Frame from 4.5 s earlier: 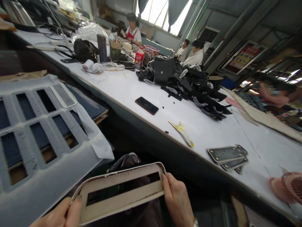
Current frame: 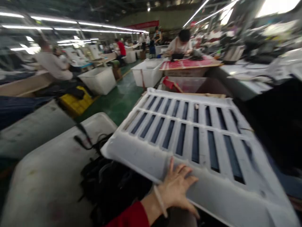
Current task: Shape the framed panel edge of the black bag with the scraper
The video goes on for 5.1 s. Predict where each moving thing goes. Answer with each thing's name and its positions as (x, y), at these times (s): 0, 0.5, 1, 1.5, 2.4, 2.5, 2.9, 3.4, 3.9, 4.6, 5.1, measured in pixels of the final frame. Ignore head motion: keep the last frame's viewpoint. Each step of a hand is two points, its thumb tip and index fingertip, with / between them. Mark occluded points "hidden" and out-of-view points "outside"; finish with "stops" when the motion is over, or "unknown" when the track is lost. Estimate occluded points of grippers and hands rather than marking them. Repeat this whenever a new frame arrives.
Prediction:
left hand: (197, 219)/(198, 182) outside unknown

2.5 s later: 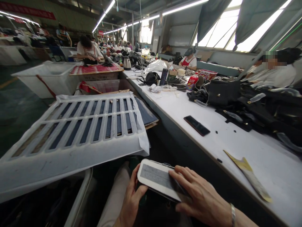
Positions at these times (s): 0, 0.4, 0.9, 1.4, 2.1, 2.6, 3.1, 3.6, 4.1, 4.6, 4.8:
black bag with cream slotted frame: (163, 198) (165, 198) (167, 196) (177, 193) (180, 192) (180, 192) (179, 196) (178, 199) (177, 200) (176, 199) (174, 199)
black bag piece with cream and gray panel: (164, 180) (166, 180) (168, 180) (175, 185) (175, 183) (172, 182) (175, 183) (177, 184) (178, 186) stops
left hand: (145, 180)/(142, 164) (146, 180)/(144, 164) (139, 168)/(144, 162) (138, 165)/(147, 162) (139, 165)/(148, 163) (137, 167)/(147, 163) (139, 165)/(148, 163) (141, 164)/(147, 164) (140, 166)/(146, 162) (140, 166)/(148, 166) (140, 166)/(147, 165)
right hand: (179, 206)/(169, 173) (183, 212)/(171, 173) (174, 184)/(169, 172) (166, 187)/(158, 176) (155, 180)/(152, 172) (154, 180)/(147, 174) (146, 179)/(146, 174) (145, 180)/(146, 173) (145, 180)/(147, 171) (145, 178)/(148, 168) (145, 177)/(148, 168)

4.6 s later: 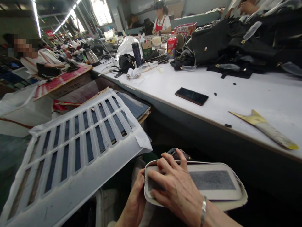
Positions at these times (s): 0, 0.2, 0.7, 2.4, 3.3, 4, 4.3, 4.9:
black bag with cream slotted frame: (195, 188) (194, 188) (198, 189) (184, 177) (194, 177) (191, 179) (189, 179) (198, 186)
black bag piece with cream and gray panel: (192, 181) (192, 181) (195, 182) (184, 177) (193, 179) (192, 186) (189, 186) (197, 186)
left hand: (141, 176)/(152, 170) (141, 176)/(151, 168) (148, 176)/(150, 162) unknown
right hand: (150, 190)/(150, 177) (150, 189)/(150, 176) (149, 189)/(151, 176) (228, 164)/(222, 174) (221, 157)/(207, 164) (249, 194)/(232, 184) (235, 193)/(228, 179) (242, 190)/(229, 179)

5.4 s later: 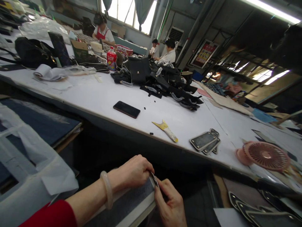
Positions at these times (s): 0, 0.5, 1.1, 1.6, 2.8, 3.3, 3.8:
black bag with cream slotted frame: (127, 208) (125, 208) (122, 210) (119, 208) (118, 208) (120, 207) (113, 218)
black bag piece with cream and gray panel: (125, 207) (121, 207) (118, 209) (116, 208) (117, 209) (119, 207) (115, 218)
left hand: (147, 174)/(155, 180) (148, 173)/(154, 177) (146, 175)/(153, 178) (143, 174)/(153, 176) (136, 181)/(144, 170) (141, 187)/(144, 174) (145, 199)/(143, 183)
right hand: (153, 184)/(149, 181) (155, 176)/(149, 190) (150, 179)/(149, 192) (142, 178)/(152, 189) unknown

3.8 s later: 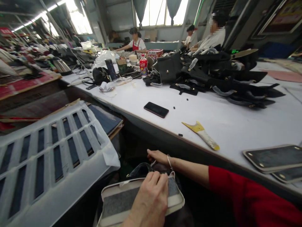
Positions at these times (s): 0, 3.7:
left hand: (167, 197)/(167, 182) (123, 169)/(120, 180)
right hand: (145, 151)/(147, 160) (114, 188)/(105, 186)

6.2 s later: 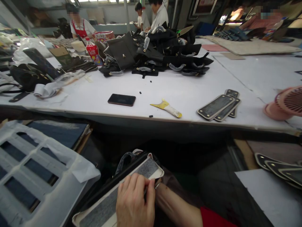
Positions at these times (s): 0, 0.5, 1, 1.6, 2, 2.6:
black bag with cream slotted frame: (118, 192) (119, 190) (120, 200) (117, 205) (115, 202) (113, 204)
black bag piece with cream and gray panel: (119, 197) (119, 195) (122, 201) (119, 205) (115, 203) (113, 205)
left hand: (150, 181)/(150, 191) (148, 178)/(148, 189) (148, 179)/(150, 187) (143, 190)/(147, 191) (134, 200)/(137, 206) (120, 214)/(123, 221)

